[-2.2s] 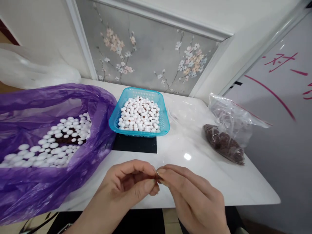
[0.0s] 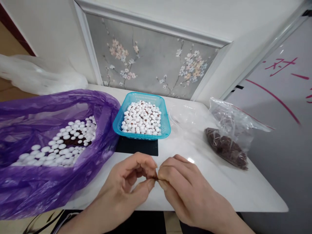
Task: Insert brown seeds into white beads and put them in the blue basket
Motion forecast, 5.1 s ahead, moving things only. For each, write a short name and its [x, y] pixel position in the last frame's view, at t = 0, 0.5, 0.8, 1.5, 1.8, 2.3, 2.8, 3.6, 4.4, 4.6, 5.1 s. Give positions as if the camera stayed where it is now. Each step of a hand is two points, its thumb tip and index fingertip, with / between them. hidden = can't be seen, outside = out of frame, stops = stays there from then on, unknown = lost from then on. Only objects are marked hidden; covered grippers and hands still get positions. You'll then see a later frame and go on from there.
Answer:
small brown seed: [157, 179] [154, 178] hidden hidden hidden hidden hidden hidden [99, 185] [103, 182] [107, 179]
white oval bead: hidden hidden hidden hidden hidden hidden hidden hidden [98, 178] [101, 176] [104, 177]
left hand: [153, 179]/[156, 176] [144, 179]/[152, 175] [154, 178]/[148, 209] [116, 167]/[119, 178] [128, 160]/[136, 179] [120, 170]/[126, 185] [115, 193]/[107, 220] [59, 159]/[71, 159] [98, 171]/[100, 181] [102, 169]/[103, 178] [106, 172]/[105, 176]
right hand: [166, 180]/[160, 187] [162, 180]/[159, 189] [164, 198]/[154, 192] [200, 190]/[202, 210] [195, 121]/[191, 121] [146, 172]/[139, 171] [110, 204]/[110, 205] [117, 186]/[120, 188] [103, 180]/[101, 187] [106, 178]/[104, 185] [109, 177]/[108, 184]

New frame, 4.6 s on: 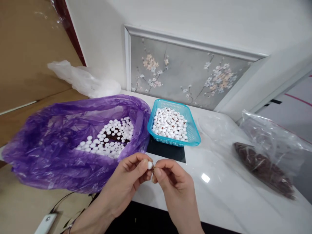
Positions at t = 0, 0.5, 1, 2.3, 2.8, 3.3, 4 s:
left hand: [150, 160]/[151, 167] [152, 163]/[152, 166] [152, 161]/[153, 167] [177, 131]/[179, 114] unknown
right hand: [156, 168]/[153, 173] [156, 167]/[154, 174] [155, 166]/[159, 167] [158, 179]/[157, 185] [138, 154]/[129, 151] [123, 153]/[118, 149] [97, 168]/[92, 161]

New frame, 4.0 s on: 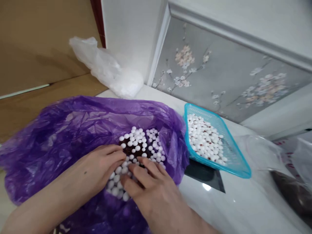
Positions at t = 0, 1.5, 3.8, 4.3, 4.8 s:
right hand: [131, 191]/[123, 178] [158, 161]/[150, 151] [151, 139]/[143, 137] [144, 162]/[140, 154] [128, 182]/[116, 169]

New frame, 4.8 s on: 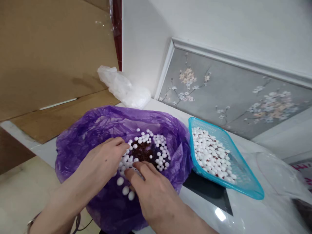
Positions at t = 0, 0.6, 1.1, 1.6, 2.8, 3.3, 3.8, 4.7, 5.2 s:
bunch of brown seeds: hidden hidden hidden hidden [267, 214] [250, 205] [252, 205] [247, 208] [247, 208]
left hand: [117, 155]/[130, 155] [143, 187]/[145, 189] [146, 189]/[148, 189] unknown
right hand: [133, 184]/[124, 171] [142, 160]/[132, 148] [143, 158]/[137, 154] [146, 153]/[138, 153] [272, 217]/[262, 211] [268, 212]/[255, 210] [281, 213]/[261, 211] [271, 201]/[269, 207] [183, 168]/[173, 166]

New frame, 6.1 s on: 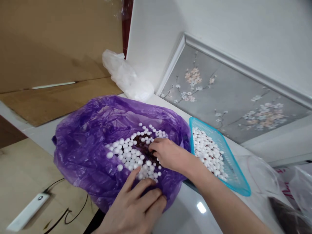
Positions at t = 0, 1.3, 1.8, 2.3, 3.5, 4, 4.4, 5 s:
pinch of brown seeds: [152, 152] [259, 215] hidden hidden hidden hidden hidden hidden
white oval bead: hidden hidden hidden hidden [235, 222] [231, 212] [225, 203] [222, 205]
small brown seed: hidden hidden hidden hidden [263, 225] [253, 227] [237, 215] [239, 218]
right hand: [156, 152]/[150, 154] [263, 210]/[246, 202] [275, 223]/[247, 203] outside/[265, 232] outside/[260, 226] outside/[257, 233] [243, 216]/[238, 221] [246, 220]/[238, 226]

